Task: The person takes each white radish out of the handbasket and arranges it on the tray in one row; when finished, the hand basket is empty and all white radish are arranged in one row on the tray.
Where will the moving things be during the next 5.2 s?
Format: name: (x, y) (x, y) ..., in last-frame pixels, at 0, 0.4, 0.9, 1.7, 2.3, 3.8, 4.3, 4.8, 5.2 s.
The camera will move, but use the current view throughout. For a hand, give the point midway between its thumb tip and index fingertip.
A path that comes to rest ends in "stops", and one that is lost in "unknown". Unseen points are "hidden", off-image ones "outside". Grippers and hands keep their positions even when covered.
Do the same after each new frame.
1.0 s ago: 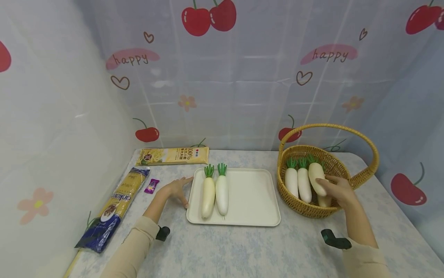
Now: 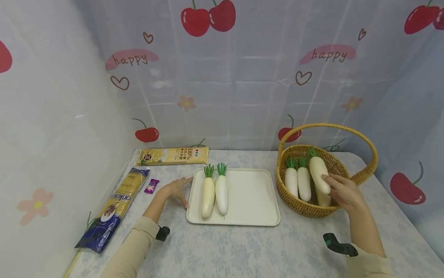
cream-white radish with green top: (317, 175) (317, 174) (312, 175) (302, 179) (296, 181) (275, 187) (268, 186) (261, 185) (256, 187)

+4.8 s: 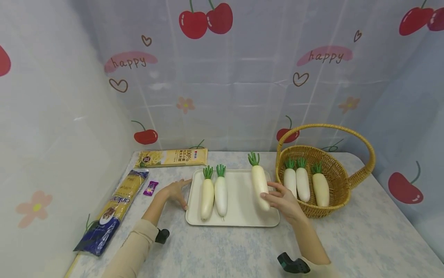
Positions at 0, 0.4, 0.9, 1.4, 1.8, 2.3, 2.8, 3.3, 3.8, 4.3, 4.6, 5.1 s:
cream-white radish with green top: (260, 186) (254, 187) (250, 189) (247, 191) (244, 192) (241, 193) (238, 194) (237, 195) stops
right hand: (266, 188) (259, 189) (254, 191) (251, 192) (248, 193) (245, 194) (242, 195) stops

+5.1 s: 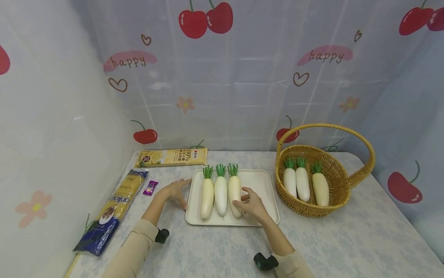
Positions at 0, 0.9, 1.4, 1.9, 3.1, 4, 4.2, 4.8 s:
right hand: (240, 195) (238, 195) (241, 195) (258, 179) (310, 158) (316, 166) (318, 168) (322, 178)

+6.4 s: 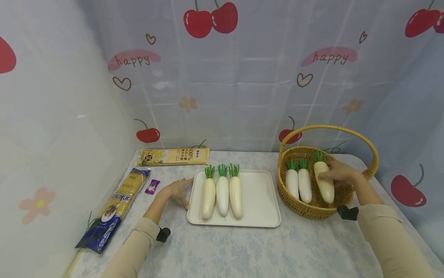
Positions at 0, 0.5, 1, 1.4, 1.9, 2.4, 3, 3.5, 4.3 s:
cream-white radish with green top: (324, 181) (321, 177) (313, 177) (307, 178) (299, 179) (294, 182) (292, 189) (281, 195) (263, 198)
right hand: (324, 168) (321, 163) (312, 164) (307, 165) (300, 167) (295, 169) (293, 177) (282, 182) (263, 186)

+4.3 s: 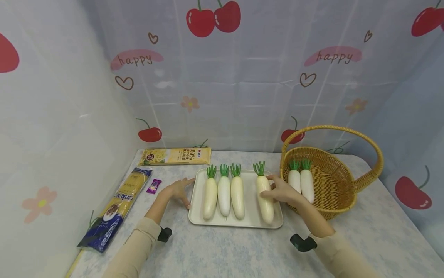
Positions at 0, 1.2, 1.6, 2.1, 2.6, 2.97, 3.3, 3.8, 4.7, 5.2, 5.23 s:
cream-white radish with green top: (265, 198) (257, 200) (254, 201) stops
right hand: (265, 186) (258, 189) (255, 190) (252, 191) (252, 191) (256, 192) (261, 189) (273, 179) (314, 171) (312, 175) (312, 175)

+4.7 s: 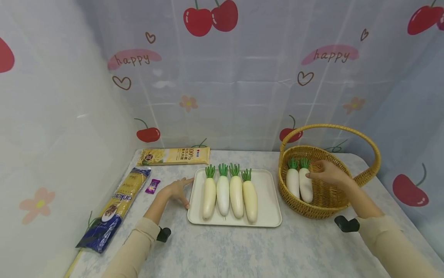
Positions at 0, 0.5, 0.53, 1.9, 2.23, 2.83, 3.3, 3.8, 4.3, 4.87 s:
white radish with green top: (305, 185) (305, 185) (305, 185) (307, 185) (310, 179) (311, 173) (277, 189) (265, 195) (261, 196) (257, 193)
right hand: (313, 169) (310, 173) (310, 173) (308, 179) (312, 172) (314, 162) (278, 177) (267, 185) (266, 187) (261, 186)

